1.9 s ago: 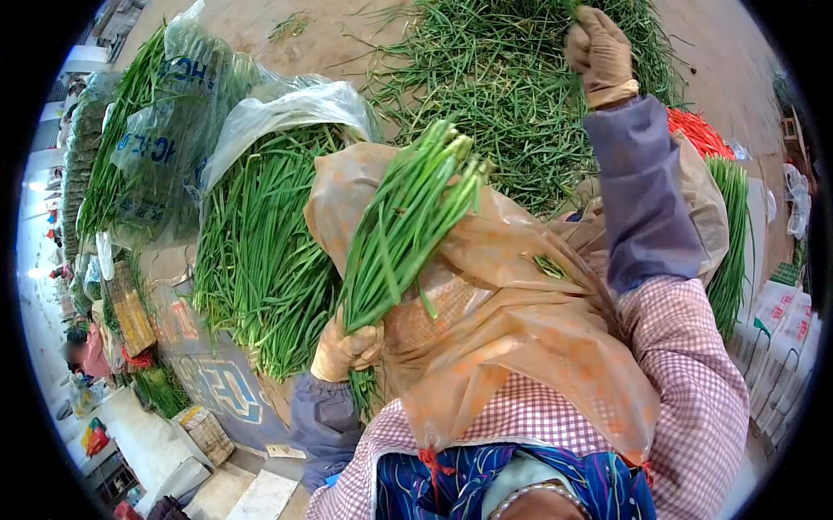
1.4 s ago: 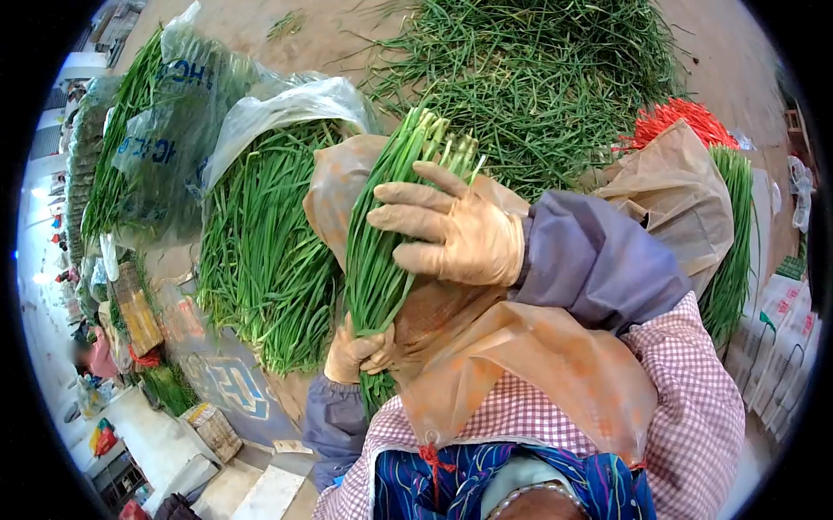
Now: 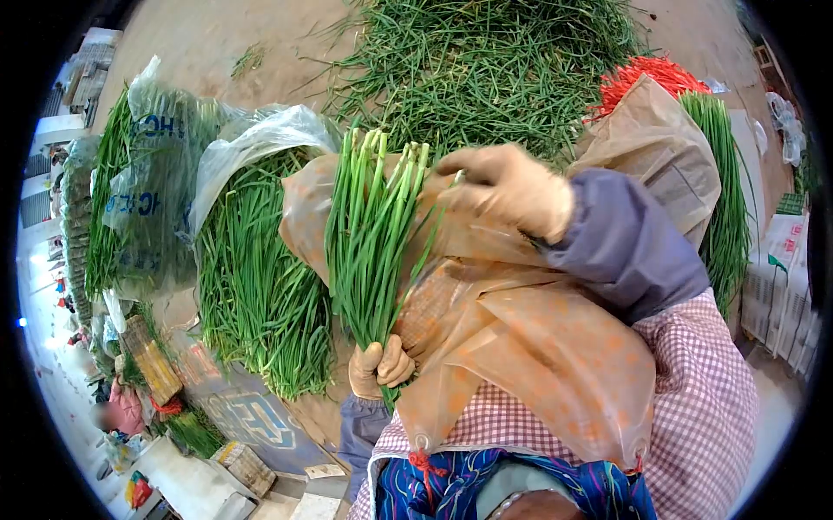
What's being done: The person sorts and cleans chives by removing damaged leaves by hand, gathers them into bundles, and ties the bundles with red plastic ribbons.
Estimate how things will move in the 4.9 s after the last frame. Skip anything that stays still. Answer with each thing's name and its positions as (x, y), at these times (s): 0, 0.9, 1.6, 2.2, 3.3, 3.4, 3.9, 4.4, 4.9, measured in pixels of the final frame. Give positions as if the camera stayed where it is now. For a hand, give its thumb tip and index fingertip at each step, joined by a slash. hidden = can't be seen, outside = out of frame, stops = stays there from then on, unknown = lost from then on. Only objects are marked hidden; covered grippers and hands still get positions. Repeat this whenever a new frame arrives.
handful of green chives: (374, 240) (368, 268) (384, 248) (391, 249) (390, 251) (391, 251) (440, 258) (469, 255) (476, 235)
left hand: (368, 345)/(389, 319) (391, 347)/(395, 327) (391, 346)/(397, 323) (393, 348)/(394, 330) (396, 345)/(395, 326) (396, 344)/(396, 326) (406, 359)/(391, 304) (443, 285)/(403, 190) (498, 265)/(489, 229)
right hand: (448, 188)/(440, 168) (373, 249)/(362, 225) (420, 188)/(420, 161) (473, 109)/(473, 100) (475, 159)/(475, 147) (508, 125)/(512, 108) (456, 131)/(404, 162) (468, 132)/(435, 167) (557, 122)/(513, 143)

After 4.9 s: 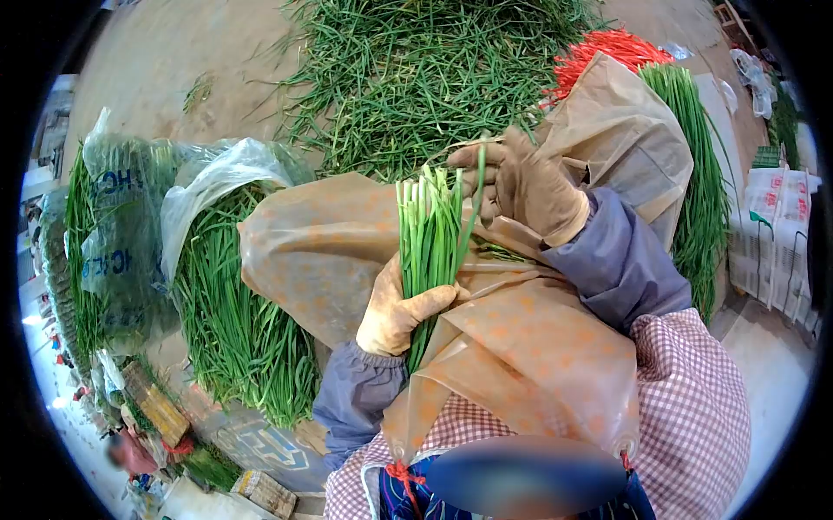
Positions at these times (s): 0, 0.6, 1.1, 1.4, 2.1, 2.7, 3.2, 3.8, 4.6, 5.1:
handful of green chives: (431, 260) (428, 267) (418, 264) (421, 264) (426, 263) (432, 168) (656, 130) (710, 149) (701, 130) (689, 129)
left hand: (455, 290)/(445, 249) (451, 292)/(445, 240) (447, 279)/(439, 240) (439, 285)/(445, 244) (442, 286)/(450, 236) (467, 148)/(427, 97) (672, 46)/(643, 19) (732, 163)/(711, 119) (724, 135)/(719, 121) (713, 131)/(706, 119)
right hand: (502, 128)/(458, 156) (487, 38)/(464, 24) (426, 188)/(415, 191) (426, 184)/(401, 185) (458, 166)/(439, 152) (494, 157)/(462, 72) (662, 168)/(619, 118) (703, 198)/(702, 164) (718, 198)/(722, 185) (722, 202)/(720, 197)

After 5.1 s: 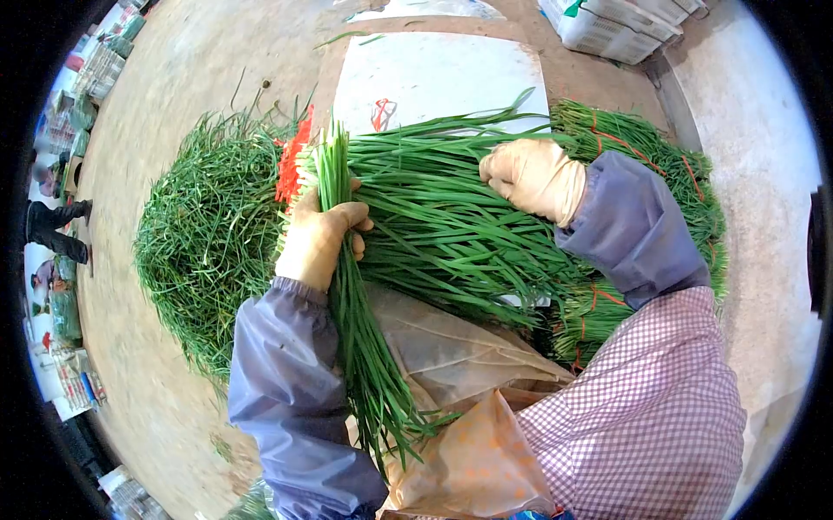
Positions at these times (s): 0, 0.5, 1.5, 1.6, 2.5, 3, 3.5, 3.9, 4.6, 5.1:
handful of green chives: (346, 276) (350, 264) (326, 285) (277, 347) hidden hidden hidden hidden hidden hidden
large bundle of aligned chives: (440, 214) (440, 214) (440, 214) (440, 214) (440, 214) (440, 214) (440, 214) (440, 214) (440, 214) (391, 202)
damaged chive leaf: hidden (452, 180) (623, 36) (394, 24) hidden hidden hidden hidden hidden hidden
left hand: (362, 208)/(356, 185) (367, 187)/(363, 160) (315, 209)/(323, 177) (253, 324)/(251, 236) (301, 298)/(298, 284) (300, 261)/(307, 267) (278, 205)/(281, 196) (286, 207)/(276, 188) (193, 270)/(179, 260) (316, 218)/(308, 199)
right hand: (496, 180)/(489, 173) (449, 164)/(438, 163) (599, 16)/(590, 23) (469, 6)/(455, 15) (405, 233)/(384, 180) (366, 294)/(345, 214) unknown

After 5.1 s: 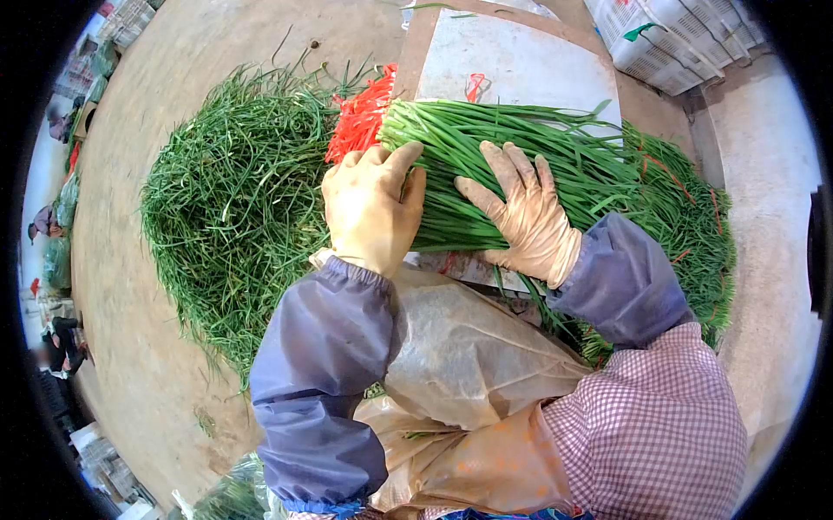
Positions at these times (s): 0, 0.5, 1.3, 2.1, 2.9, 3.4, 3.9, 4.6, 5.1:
large bundle of aligned chives: (492, 175) (495, 177) (495, 171) (510, 163) (516, 172) (502, 212) (497, 211) (490, 235) (496, 228)
red plastic ribbon with loop: (475, 88) (475, 88) (475, 88) (422, 273) (434, 201) (456, 203) (468, 186) (471, 168) (448, 164)
left hand: (419, 175)/(414, 151) (442, 164)/(424, 157) (406, 238)/(426, 159) (435, 185)/(473, 125) (469, 216)/(477, 198) (462, 236)/(458, 223) (464, 236)/(457, 224) (477, 208)/(464, 196) (470, 170)/(458, 185)
right hand: (491, 252)/(459, 180) (489, 251)/(458, 179) (493, 237)/(471, 157) (465, 269)/(467, 260) (488, 57)/(488, 57) (483, 125)/(485, 127) (460, 117)/(462, 117) (445, 151)/(443, 148) (459, 135)/(453, 135)

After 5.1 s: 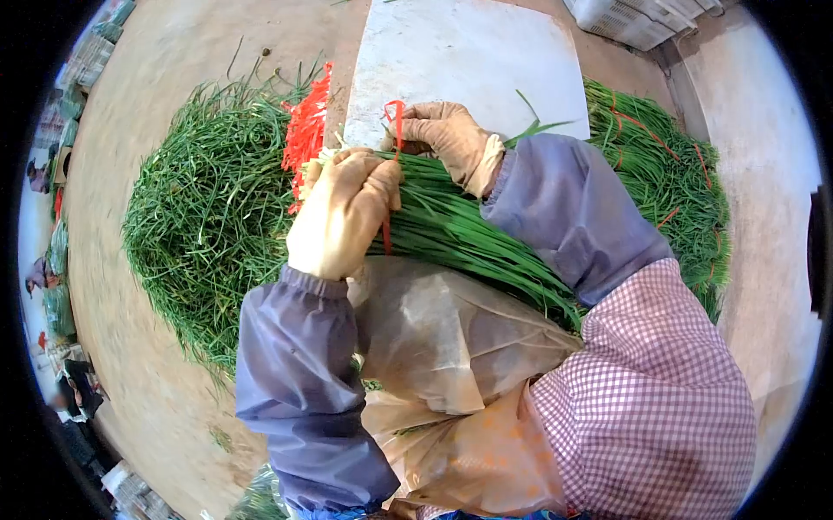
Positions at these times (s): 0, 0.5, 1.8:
large bundle of aligned chives: (442, 218) (439, 219) (434, 115)
red plastic ribbon with loop: (396, 156) (393, 160) (375, 211)
left hand: (394, 168)/(390, 182) (389, 168)/(392, 184) (383, 178)/(332, 127)
right hand: (392, 127)/(387, 128) (389, 132)/(385, 133) (421, 233)/(425, 254)

